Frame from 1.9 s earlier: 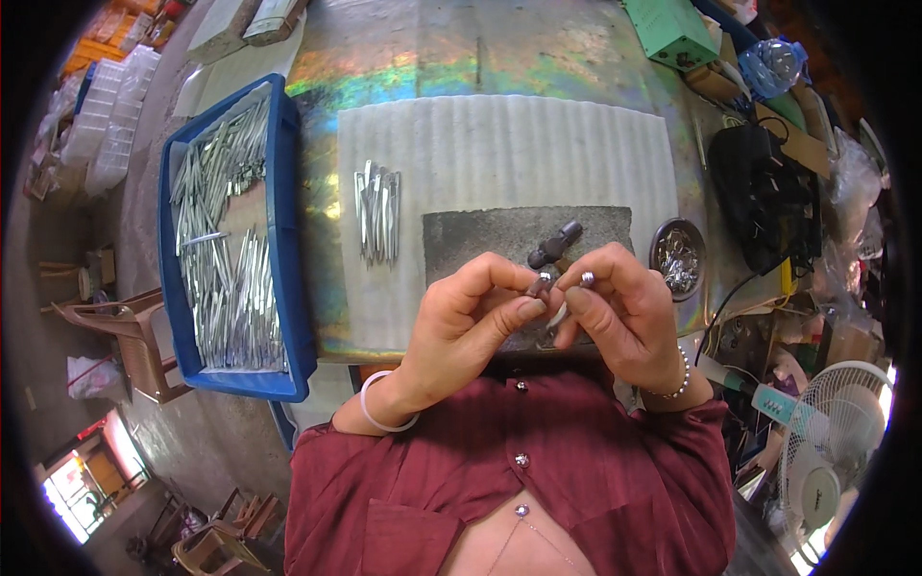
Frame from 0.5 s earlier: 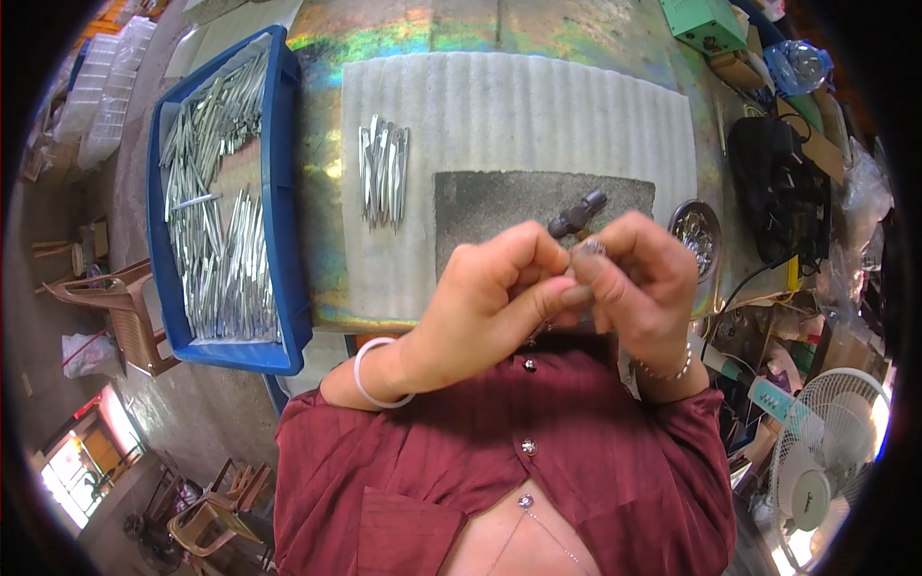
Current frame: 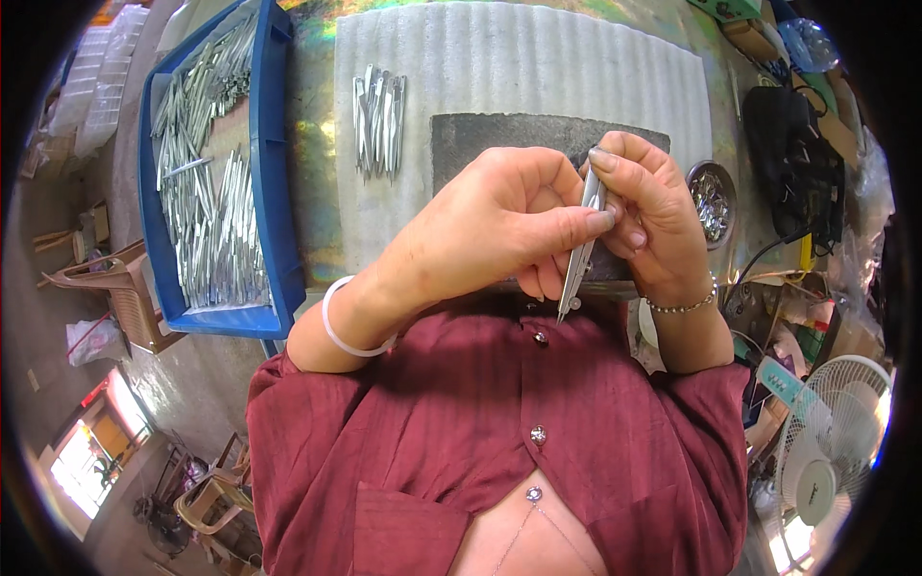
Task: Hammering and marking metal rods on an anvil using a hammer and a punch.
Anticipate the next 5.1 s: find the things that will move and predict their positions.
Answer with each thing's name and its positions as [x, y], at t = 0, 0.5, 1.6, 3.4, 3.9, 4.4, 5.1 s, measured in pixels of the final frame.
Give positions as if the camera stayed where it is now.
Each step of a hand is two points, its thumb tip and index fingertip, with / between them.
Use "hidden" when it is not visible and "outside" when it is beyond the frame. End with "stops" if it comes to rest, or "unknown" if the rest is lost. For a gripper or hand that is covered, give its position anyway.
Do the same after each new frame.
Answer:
slim silver metal rod: [586, 238] [591, 268] [603, 227] [680, 99] stops
slim silver metal rod: [576, 238] [591, 267] [611, 214] [542, 260] [548, 236] [562, 244] [577, 259]
left hand: [604, 220]/[585, 220] [621, 254]/[599, 252] [636, 195]/[616, 196] [547, 274]/[557, 266] [550, 263]/[565, 247] [574, 266]/[578, 248] [590, 289]/[553, 271]
right hand: [607, 152]/[613, 181] [621, 181]/[627, 214] [638, 133]/[641, 159] [542, 215]/[543, 222] [547, 196]/[544, 205] [568, 196]/[552, 201] [599, 202]/[569, 210]

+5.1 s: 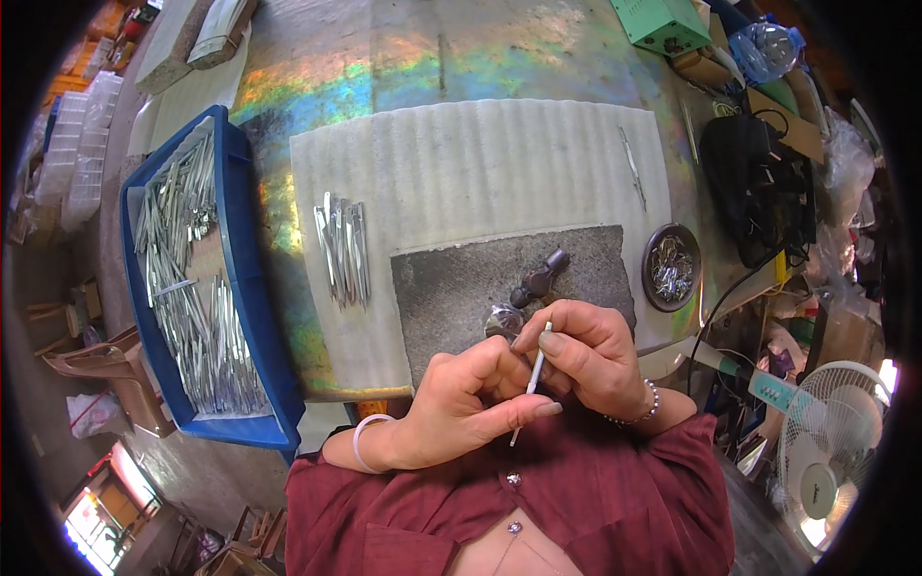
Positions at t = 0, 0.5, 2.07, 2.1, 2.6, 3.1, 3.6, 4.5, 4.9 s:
bundle of silver metal rods: [343, 251] [343, 251] [347, 223] [347, 223] [323, 204] [270, 238] [463, 375] [475, 423] [508, 362]
left hand: [547, 405]/[513, 394] [529, 394]/[526, 386] [360, 231]/[328, 207] [362, 231]/[330, 205] [325, 212]/[299, 187] [293, 238]/[247, 205] [480, 347]/[427, 351] [512, 421]/[534, 398] [414, 377]/[454, 307]
right hand: [547, 335]/[521, 343] [528, 343]/[521, 346] [495, 388]/[482, 364] [495, 387]/[482, 363] [496, 407]/[480, 388] [479, 387]/[461, 356] [522, 362]/[516, 328] [510, 395]/[503, 378] [502, 438]/[490, 420]

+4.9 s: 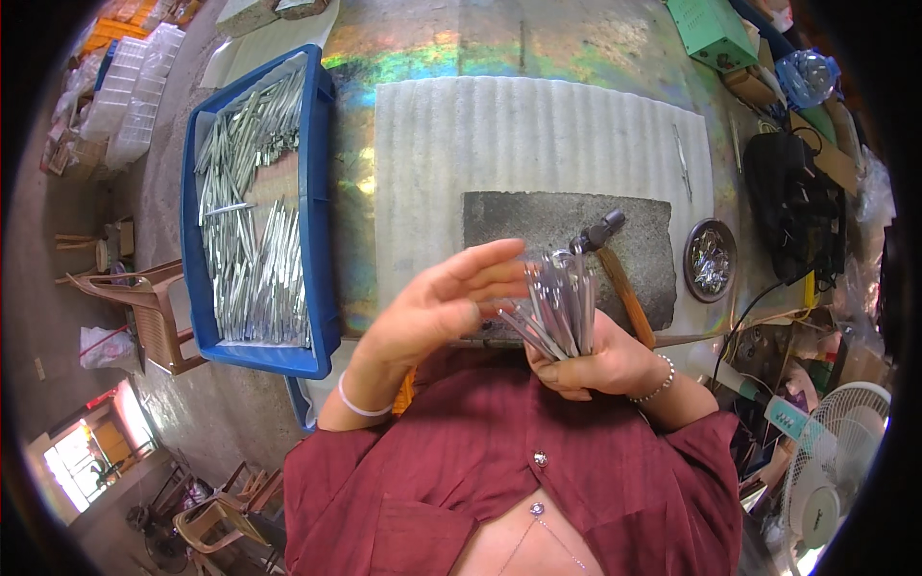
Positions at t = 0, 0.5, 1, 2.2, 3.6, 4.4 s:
bundle of silver metal rods: [559, 310] [423, 303] [516, 350] [551, 320] [505, 313] [517, 313]
left hand: [479, 291]/[516, 249] [505, 296]/[498, 288] [547, 357]/[559, 366] [564, 334]/[577, 327] [509, 327]/[524, 325] [515, 322]/[529, 312]
right hand: [546, 379]/[536, 361] [518, 357]/[498, 327] [554, 318]/[537, 280] [562, 294]/[529, 289] [510, 276]/[479, 275] [519, 292]/[485, 278]

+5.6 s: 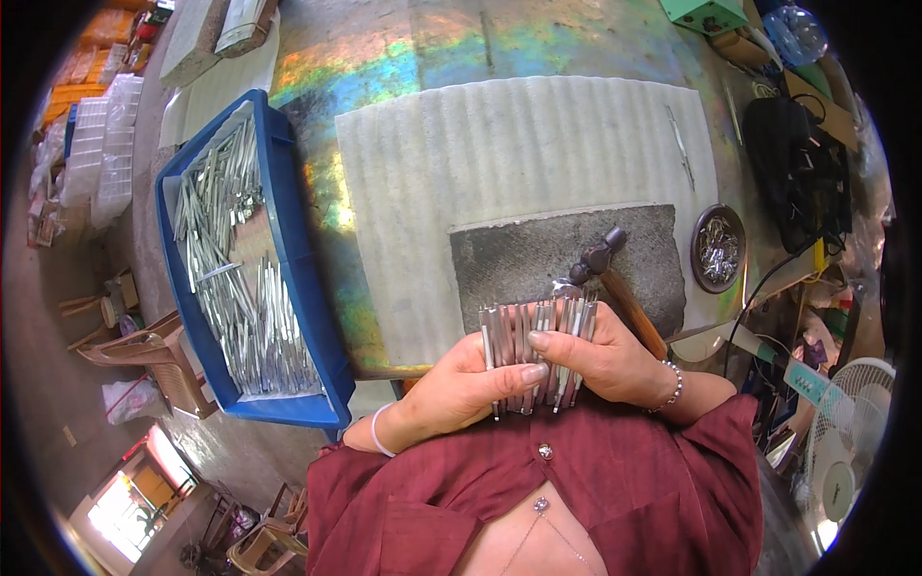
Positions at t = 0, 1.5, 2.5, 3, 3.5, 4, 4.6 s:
bundle of silver metal rods: [534, 356] [555, 356] [536, 290] [512, 300] [517, 313] [526, 354] [487, 420]
left hand: [535, 365]/[555, 334] [547, 360]/[569, 323] [526, 289]/[553, 255] [498, 302]/[527, 256] [502, 317]/[531, 268] [509, 354]/[540, 319] [507, 447]/[518, 395]
right hand: [538, 340]/[506, 331] [566, 335]/[537, 331] [542, 257]/[511, 263] [516, 264]/[485, 266] [527, 281]/[489, 281] [536, 331]/[499, 325] [468, 418]/[458, 387]

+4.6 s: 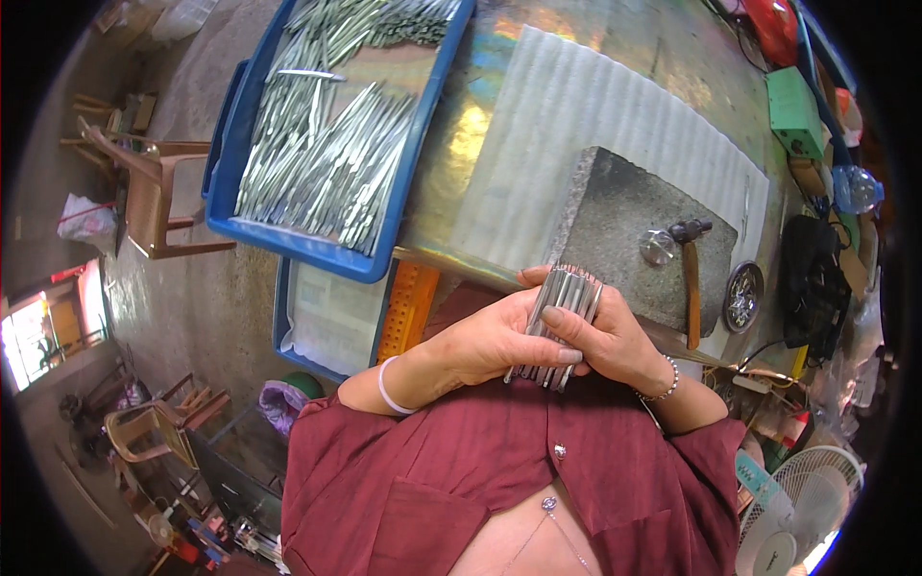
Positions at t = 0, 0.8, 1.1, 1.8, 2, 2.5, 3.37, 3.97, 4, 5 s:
bundle of silver metal rods: [556, 327] [536, 346] [539, 338] [564, 315] [574, 310] [589, 302] [638, 256] [657, 246] [656, 246] [658, 233]
slim silver metal rod: hidden hidden hidden hidden hidden [555, 282] [588, 260] [604, 267] [604, 267] [606, 256]
small bunch of silver metal rods: hidden hidden hidden [520, 313] [521, 305] [524, 297] [555, 264] [561, 247] [561, 246] [563, 238]
left hand: [572, 360]/[591, 314] [533, 350]/[567, 334] [541, 347]/[569, 331] [545, 314]/[574, 314] [557, 305]/[587, 306] [561, 291]/[590, 279] [583, 262]/[597, 308] [597, 256]/[607, 273] [598, 256]/[608, 272] [603, 244]/[618, 263]
right hand: [549, 311]/[532, 285] [537, 323]/[517, 307] [537, 308]/[522, 303] [561, 286]/[543, 278] [571, 281]/[559, 271] [588, 265]/[586, 257] [604, 243]/[600, 246] [620, 230]/[612, 239] [620, 228]/[612, 237] [622, 212]/[612, 224]

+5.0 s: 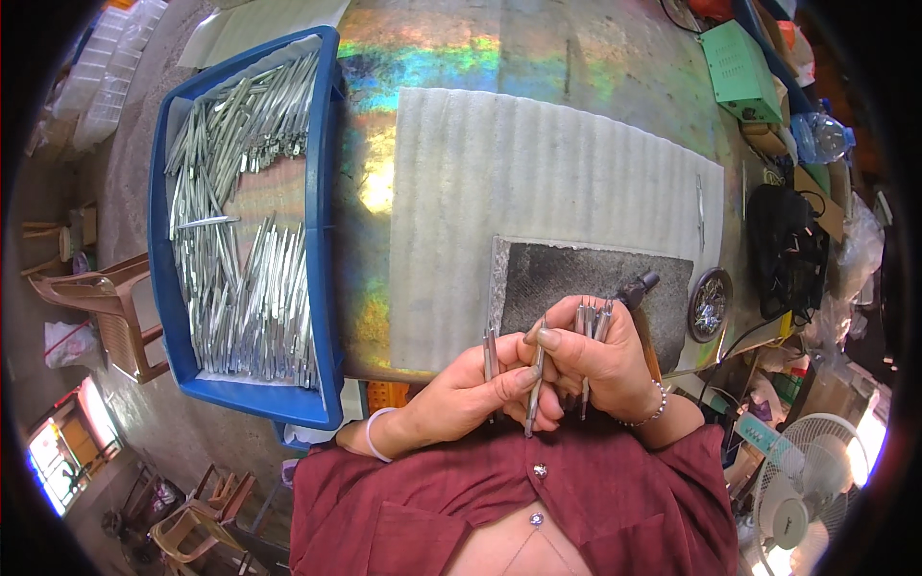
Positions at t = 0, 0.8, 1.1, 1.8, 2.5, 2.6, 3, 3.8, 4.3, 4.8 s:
bundle of silver metal rods: [591, 340] [660, 344] [654, 342] [648, 343] [650, 332] [648, 331] [644, 326] [634, 325] stops
slim silver metal rod: [536, 377] [609, 368] [606, 367] [600, 371] [599, 361] [599, 362] [595, 357] [583, 359] stops
small bunch of silver metal rods: [490, 366] [568, 355] [566, 356] [560, 357] [560, 347] [560, 346] [557, 344] stops
left hand: [530, 367]/[553, 371] [606, 367]/[615, 366] [603, 367]/[609, 366] [600, 369]/[607, 365] [600, 357]/[609, 354] [600, 356]/[609, 355] unknown
right hand: [547, 328]/[538, 339] [630, 329]/[612, 337] [623, 330]/[609, 337] [617, 331]/[602, 340] [618, 318]/[600, 323] [616, 317]/[598, 323] [614, 307]/[595, 312] [604, 304]/[583, 314] stops

